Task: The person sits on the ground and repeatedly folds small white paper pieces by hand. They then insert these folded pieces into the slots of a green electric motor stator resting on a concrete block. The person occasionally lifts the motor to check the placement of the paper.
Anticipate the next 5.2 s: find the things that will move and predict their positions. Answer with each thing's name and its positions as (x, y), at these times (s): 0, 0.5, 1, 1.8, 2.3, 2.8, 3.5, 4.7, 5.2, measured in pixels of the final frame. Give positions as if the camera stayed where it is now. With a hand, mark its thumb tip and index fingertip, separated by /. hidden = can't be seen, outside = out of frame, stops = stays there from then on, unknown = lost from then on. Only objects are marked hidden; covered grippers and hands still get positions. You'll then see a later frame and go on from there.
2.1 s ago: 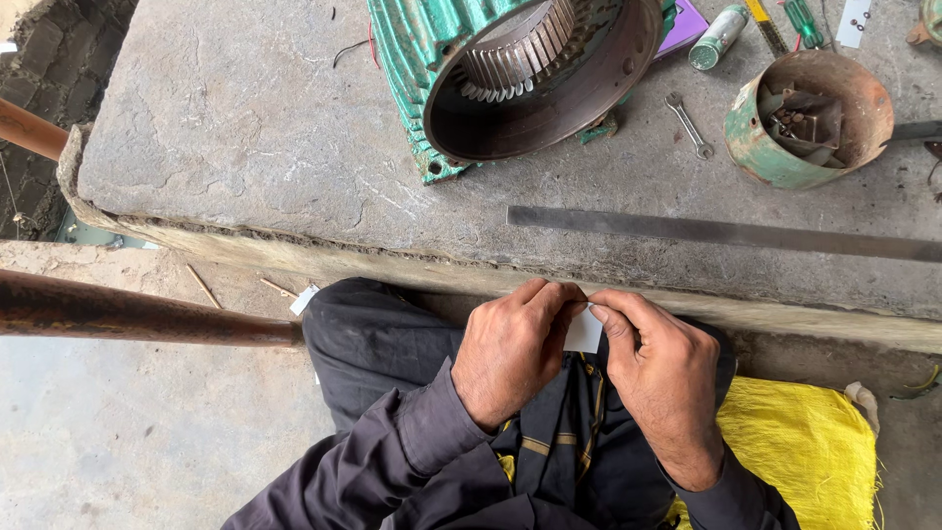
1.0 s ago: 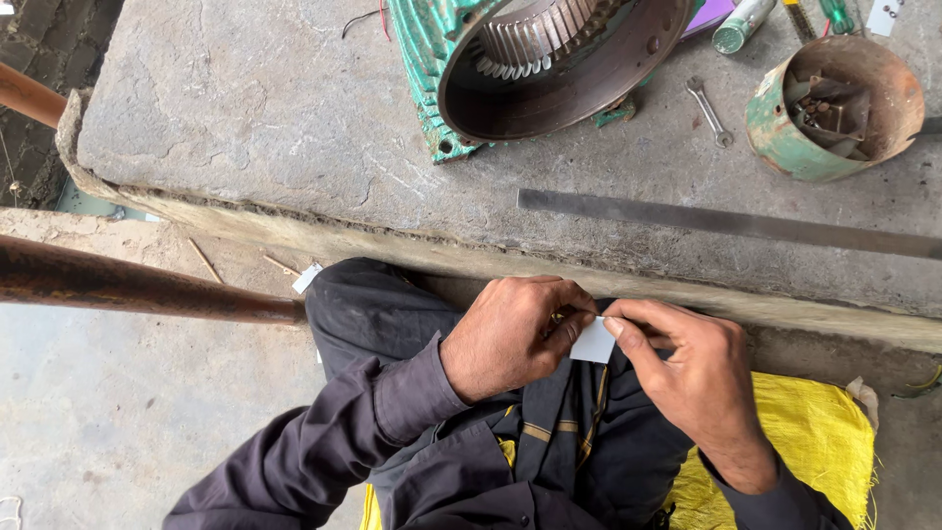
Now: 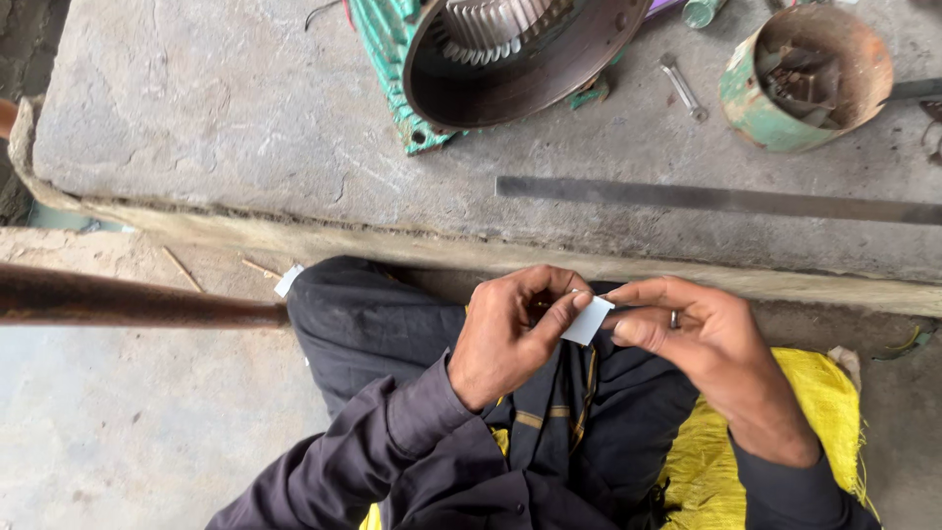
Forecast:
small white paper piece: (587, 319) (588, 338) (586, 353) (585, 304) (585, 342) (569, 326) (585, 302) (593, 301) (595, 303)
left hand: (585, 296)/(586, 291) (586, 316)/(587, 313) (586, 331)/(588, 336) (559, 325)/(560, 315) (574, 327)/(576, 315) (565, 310)/(569, 297) (577, 291)/(581, 267) (571, 293)/(585, 265) (585, 286)/(587, 268)
right hand: (629, 318)/(616, 293) (611, 326)/(605, 320) (620, 340)/(606, 337) (604, 312)/(592, 304) (612, 327)/(602, 305) (587, 314)/(588, 305) (599, 292)/(603, 271) (604, 276)/(609, 264) (608, 279)/(610, 269)

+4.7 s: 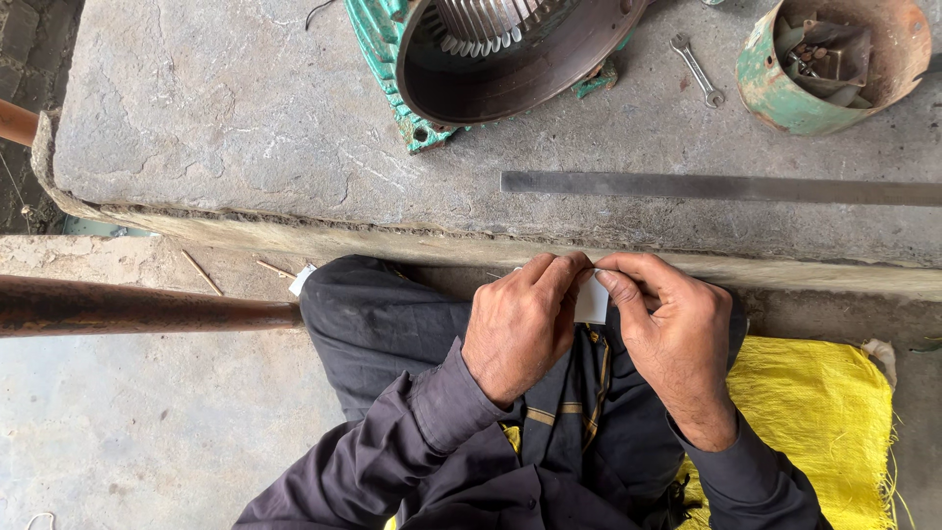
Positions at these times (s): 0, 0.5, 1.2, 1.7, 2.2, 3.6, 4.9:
small white paper piece: (592, 299) (592, 301) (585, 320) (654, 325) (602, 345) (480, 200) (483, 195)
left hand: (569, 292)/(581, 262) (581, 285)/(583, 266) (565, 313)/(572, 295) (551, 289)/(559, 269) (595, 320)/(603, 312) (532, 259)/(496, 198) (542, 258)/(500, 190)
right hand: (602, 273)/(607, 260) (606, 276)/(608, 266) (606, 303)/(599, 291) (680, 304)/(674, 291) (638, 320)/(624, 303) (536, 200)/(535, 174) (508, 181)/(510, 163)

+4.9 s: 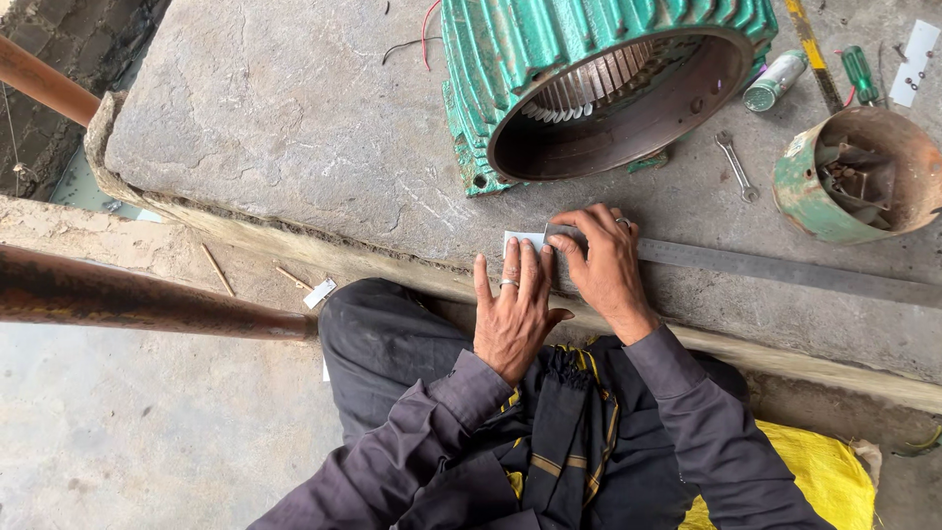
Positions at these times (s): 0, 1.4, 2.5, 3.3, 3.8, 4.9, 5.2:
long steel ruler: (765, 266) (765, 255) (755, 258) (772, 270) (784, 271) (731, 232) (729, 235)
left hand: (570, 313)/(544, 244) (567, 320)/(545, 250) (531, 293)/(536, 235) (536, 294)/(535, 235) (546, 288)/(534, 231) stops
right hand: (552, 237)/(555, 220) (553, 226)/(556, 212) (550, 238)/(554, 227) (561, 247)/(562, 238) (580, 224)/(581, 219) (563, 214)/(563, 205) (553, 217)/(556, 212)

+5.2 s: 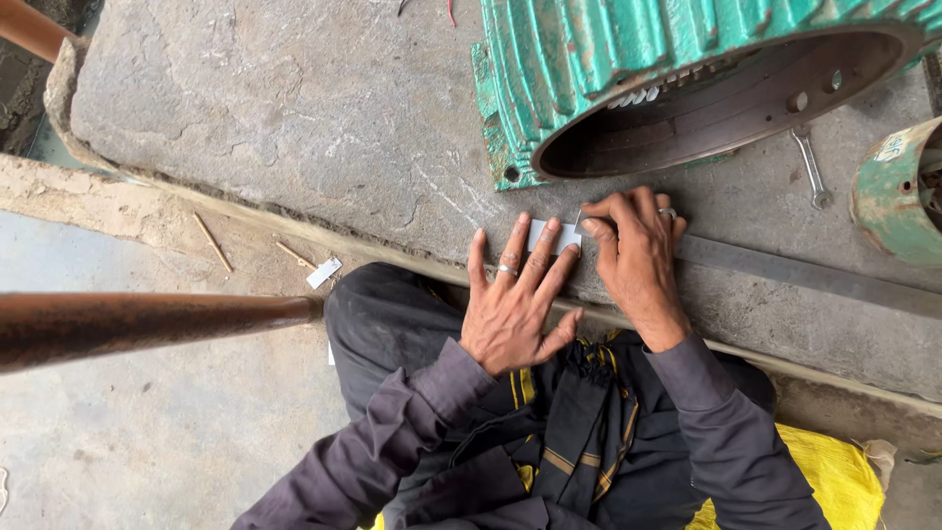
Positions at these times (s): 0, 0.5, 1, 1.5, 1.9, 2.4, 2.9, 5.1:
long steel ruler: (817, 275) (821, 280) (818, 284) (816, 297) (833, 313) (844, 327) (824, 299) hidden
left hand: (580, 311)/(572, 242) (572, 308)/(563, 240) (568, 299)/(560, 230) (565, 296)/(558, 229) (569, 298)/(558, 229) (573, 315)/(575, 248) (573, 316)/(575, 251) (585, 201)/(577, 182)
right hand: (586, 220)/(590, 214) (589, 227)/(588, 224) (585, 215)/(588, 209) (582, 223)/(585, 217) (584, 234)/(585, 228) (592, 227)/(599, 214) (584, 225)/(589, 214) (512, 243)/(521, 211)

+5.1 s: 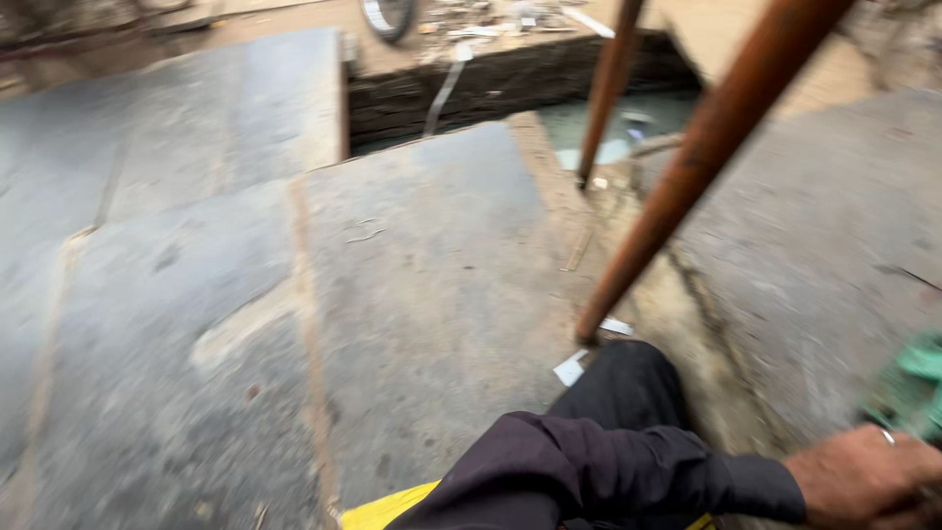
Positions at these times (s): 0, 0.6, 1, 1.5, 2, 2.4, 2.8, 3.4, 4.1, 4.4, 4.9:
small white paper piece: hidden outside outside outside outside outside outside outside (837, 510) (866, 516) (868, 516)
left hand: outside outside outside outside outside outside outside outside (831, 492)/(844, 483) (878, 504)/(906, 498) (885, 498)/(891, 488)
right hand: (851, 462)/(871, 453) outside outside outside outside outside outside outside outside outside outside

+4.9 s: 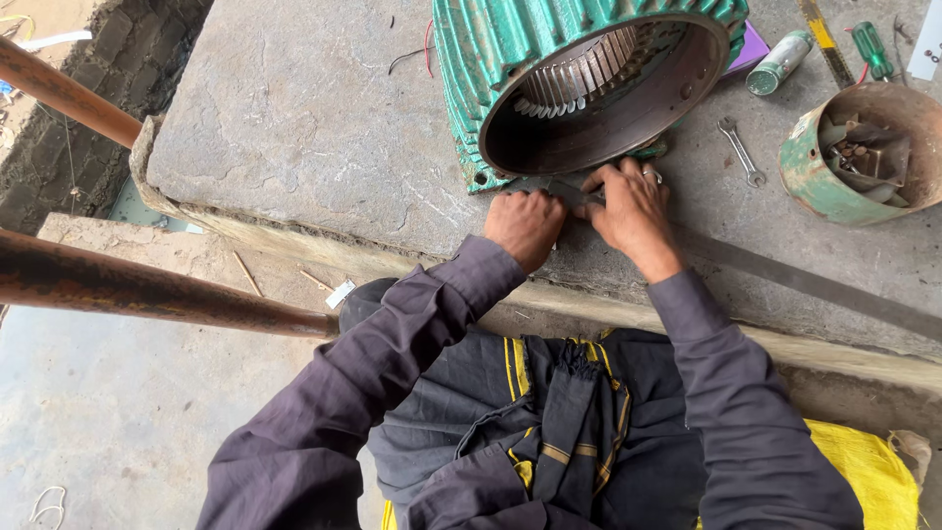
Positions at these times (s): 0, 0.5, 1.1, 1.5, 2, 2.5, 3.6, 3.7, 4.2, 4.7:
small white paper piece: (553, 245) (552, 244) (554, 246) (535, 239) (537, 243) (535, 230) (535, 222) (534, 230) stops
long steel ruler: (736, 258) (740, 282) (746, 280) (740, 274) (743, 282) (776, 305) (766, 270) (778, 274) (841, 274) (836, 264)
left hand: (547, 223)/(545, 213) (551, 237)/(535, 203) (533, 239)/(538, 219) (570, 292)/(552, 242) (572, 295)/(550, 246) (568, 301)/(542, 238) (546, 291)/(530, 214) (546, 292)/(534, 215) (553, 297)/(554, 239) (556, 290)/(548, 238)
right hand: (582, 212)/(592, 185) (572, 225)/(573, 203) (565, 232)/(566, 221) (568, 235)/(565, 223) (565, 221)/(562, 206) (568, 221)/(570, 207) (568, 245)/(565, 233) (578, 244)/(576, 230) (595, 224)/(596, 218) (589, 230)/(593, 223)

